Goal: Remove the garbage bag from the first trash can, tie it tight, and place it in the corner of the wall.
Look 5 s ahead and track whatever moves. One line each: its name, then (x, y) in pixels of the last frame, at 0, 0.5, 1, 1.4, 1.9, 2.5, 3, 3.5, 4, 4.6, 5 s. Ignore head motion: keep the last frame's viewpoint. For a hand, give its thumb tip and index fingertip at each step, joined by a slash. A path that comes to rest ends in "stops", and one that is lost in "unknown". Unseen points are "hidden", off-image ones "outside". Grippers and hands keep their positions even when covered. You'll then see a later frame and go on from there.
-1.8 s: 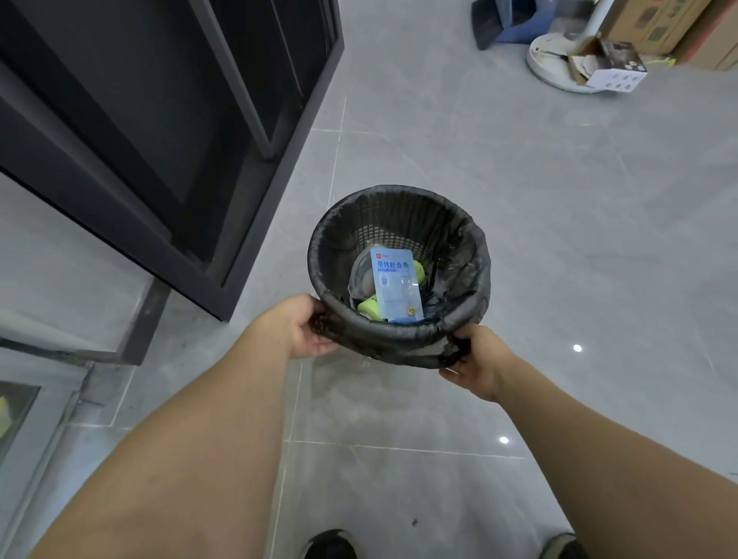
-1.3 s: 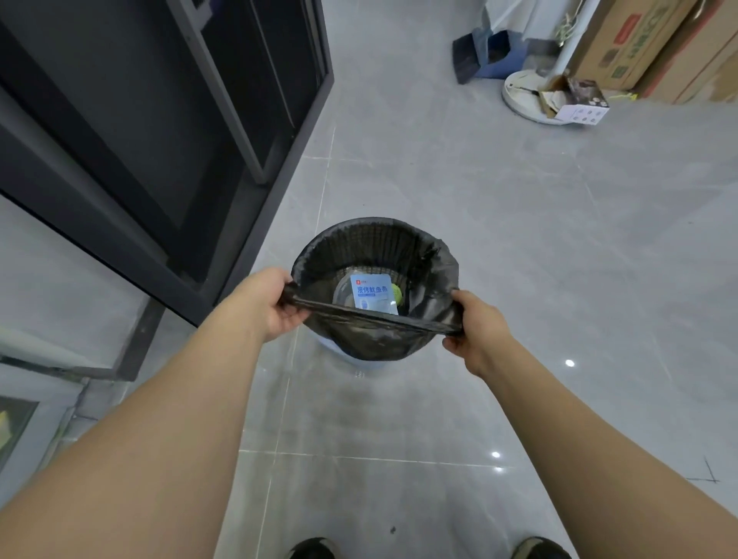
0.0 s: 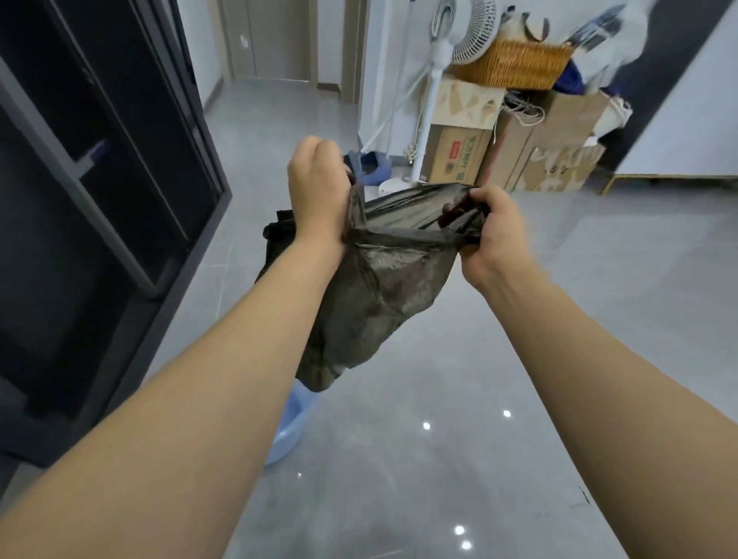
black garbage bag with wrappers and scraps: (367, 282) (555, 346) (557, 401) (530, 402) (535, 401) (562, 404) (520, 419) (519, 423) (515, 411) (541, 387) (540, 393)
left hand: (337, 155)/(332, 167) (548, 269)/(544, 280) (539, 389)/(522, 401) (476, 364)/(473, 360) (543, 368)/(556, 335) (528, 369)/(537, 365) (472, 397)/(470, 393) (465, 436)/(462, 443) (461, 424)/(476, 438) (522, 378)/(518, 396) (552, 433)/(549, 440)
right hand: (464, 198)/(460, 197) (602, 289)/(604, 288) (619, 369)/(606, 354) (616, 360)/(604, 364) (635, 420)/(633, 410) (592, 429)/(614, 361) (580, 458)/(606, 477) (559, 436)/(594, 446) (571, 385)/(594, 400) (595, 361)/(590, 355) (578, 365)/(559, 358)

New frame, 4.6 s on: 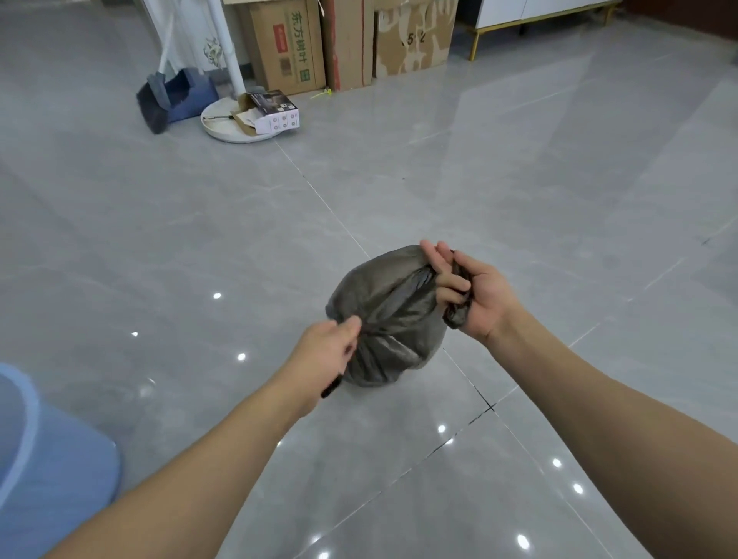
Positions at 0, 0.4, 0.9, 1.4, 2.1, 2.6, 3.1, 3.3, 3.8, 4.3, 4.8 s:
black garbage bag with wrappers and scraps: (389, 313) (397, 318) (422, 362) (407, 363) (383, 372) (390, 381) (370, 354) (361, 342) (375, 344) (368, 368) (380, 380)
left hand: (354, 314)/(347, 343) (403, 374)/(403, 383) (434, 321)/(427, 317) (369, 319)/(375, 316) (346, 292)/(360, 293) (344, 305)/(355, 305) (333, 296)/(342, 293) (324, 291)/(336, 282) (333, 296)/(341, 294) (354, 271)/(355, 269) (365, 299)/(350, 294)
right hand: (448, 254)/(437, 250) (438, 264)/(417, 263) (409, 279)/(394, 272) (414, 298)/(390, 308) (390, 324)/(376, 326) (384, 371)/(401, 368) (412, 340)/(403, 324) (401, 318)/(401, 310) (403, 305)/(392, 299) (397, 326)/(393, 322) (397, 330)/(385, 319)

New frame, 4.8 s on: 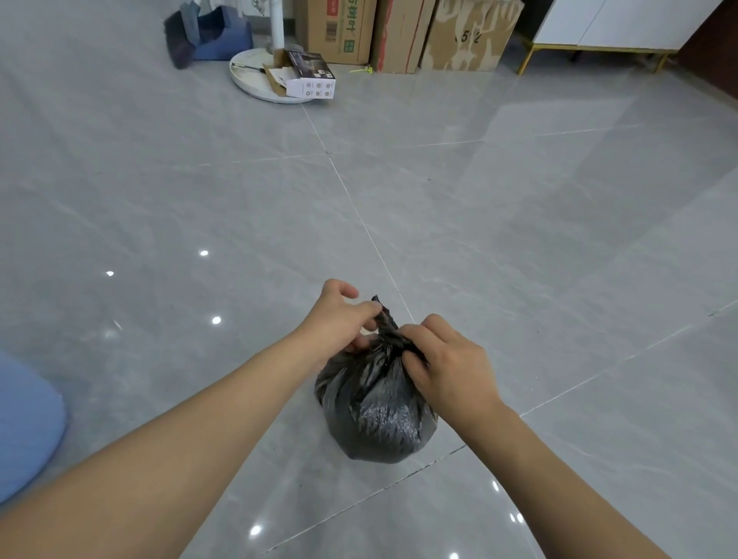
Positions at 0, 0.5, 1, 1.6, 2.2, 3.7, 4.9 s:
black garbage bag with wrappers and scraps: (376, 398) (386, 410) (380, 412) (377, 403) (375, 407) (383, 398) (368, 403)
left hand: (378, 304)/(360, 294) (381, 370)/(391, 352) (373, 349)/(365, 351) (370, 346)/(360, 350) (355, 339)/(357, 341) (385, 358)/(378, 338) (358, 362)/(322, 380)
right hand: (408, 347)/(396, 332) (401, 360)/(405, 362) (420, 356)/(439, 361) (413, 352)/(400, 356) (406, 359)/(423, 370) (415, 331)/(410, 344) (416, 361)/(464, 382)

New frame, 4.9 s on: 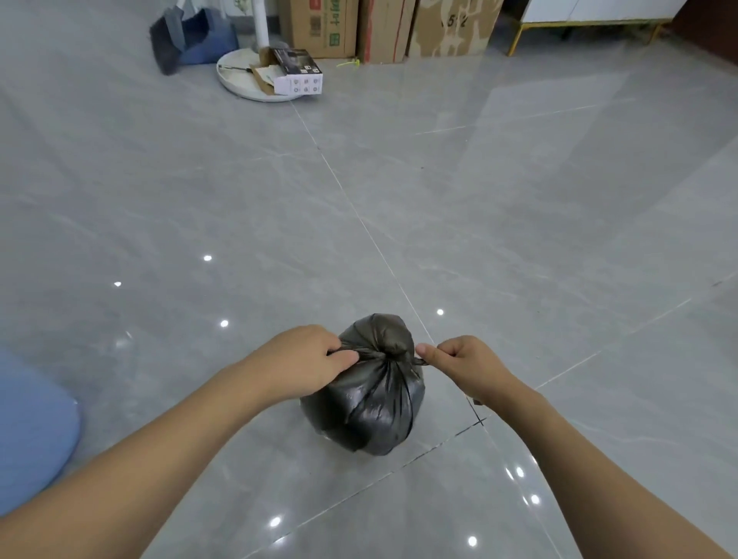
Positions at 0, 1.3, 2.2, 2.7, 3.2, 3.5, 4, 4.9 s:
black garbage bag with wrappers and scraps: (369, 388) (370, 412) (402, 399) (397, 402) (386, 387) (391, 381) (404, 382) (398, 384)
left hand: (357, 349)/(322, 368) (349, 321)/(351, 333) (367, 327)/(370, 335) (359, 371)/(362, 368) (325, 364)/(346, 360) (328, 353)/(345, 354) (354, 347)/(367, 350) (355, 336)/(364, 342)
right hand: (414, 346)/(462, 363) (375, 379)/(383, 386) (410, 352)/(402, 342) (399, 344)/(411, 354) (400, 337)/(410, 351) (401, 329)/(412, 344) (407, 324)/(401, 327) (418, 336)/(423, 347)

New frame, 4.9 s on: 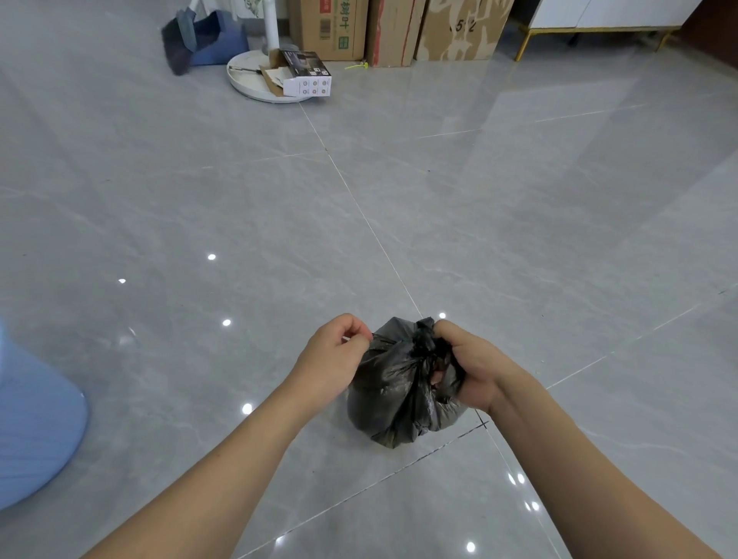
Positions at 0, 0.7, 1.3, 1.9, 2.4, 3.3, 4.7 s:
black garbage bag with wrappers and scraps: (404, 384) (397, 385) (399, 385) (399, 384) (397, 384) (464, 312) hidden
left hand: (362, 336)/(370, 341) (387, 326)/(384, 330) (376, 315)/(368, 328) (369, 337)/(373, 334) (346, 349)/(342, 350) (447, 271)/(455, 279) unknown
right hand: (424, 337)/(429, 348) (410, 342)/(391, 348) (418, 346)/(405, 353) (414, 339)/(409, 337) (437, 343)/(430, 347) (514, 291)/(504, 296) unknown

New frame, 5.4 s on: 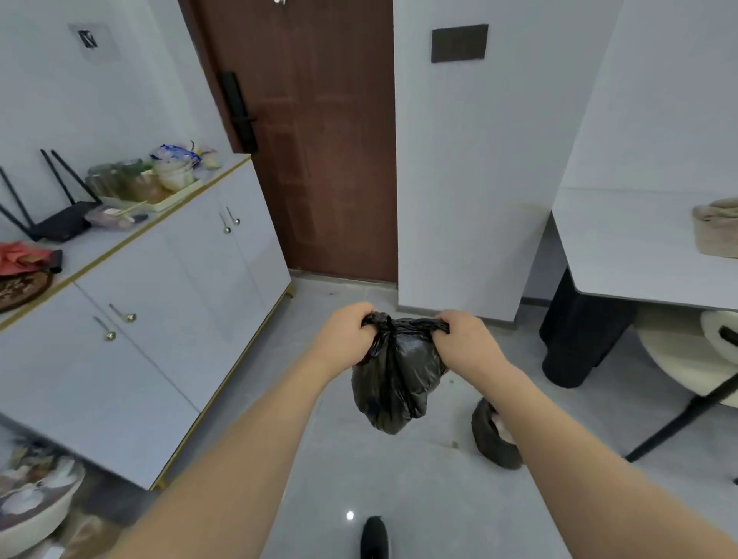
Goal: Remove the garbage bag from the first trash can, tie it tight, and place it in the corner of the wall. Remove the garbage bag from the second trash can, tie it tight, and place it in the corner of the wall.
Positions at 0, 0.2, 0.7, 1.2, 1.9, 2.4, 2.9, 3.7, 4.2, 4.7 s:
black garbage bag with wrappers and scraps: (395, 369) (386, 288) (402, 231) (406, 283) (408, 314) (409, 317) (409, 317) (409, 317) hidden hidden
left hand: (370, 325)/(377, 331) (370, 254)/(376, 259) (389, 208)/(393, 209) (395, 271)/(399, 273) (401, 305)/(402, 304) (415, 234)/(414, 228) (428, 131)/(425, 120) (496, 145)/(501, 134) (666, 209)/(681, 193) outside
right hand: (442, 331)/(437, 342) (428, 261)/(423, 269) (426, 213)/(423, 217) (420, 270)/(418, 272) (421, 303)/(425, 303) (437, 234)/(442, 231) (466, 146)/(472, 138) (539, 163)/(554, 157) outside outside

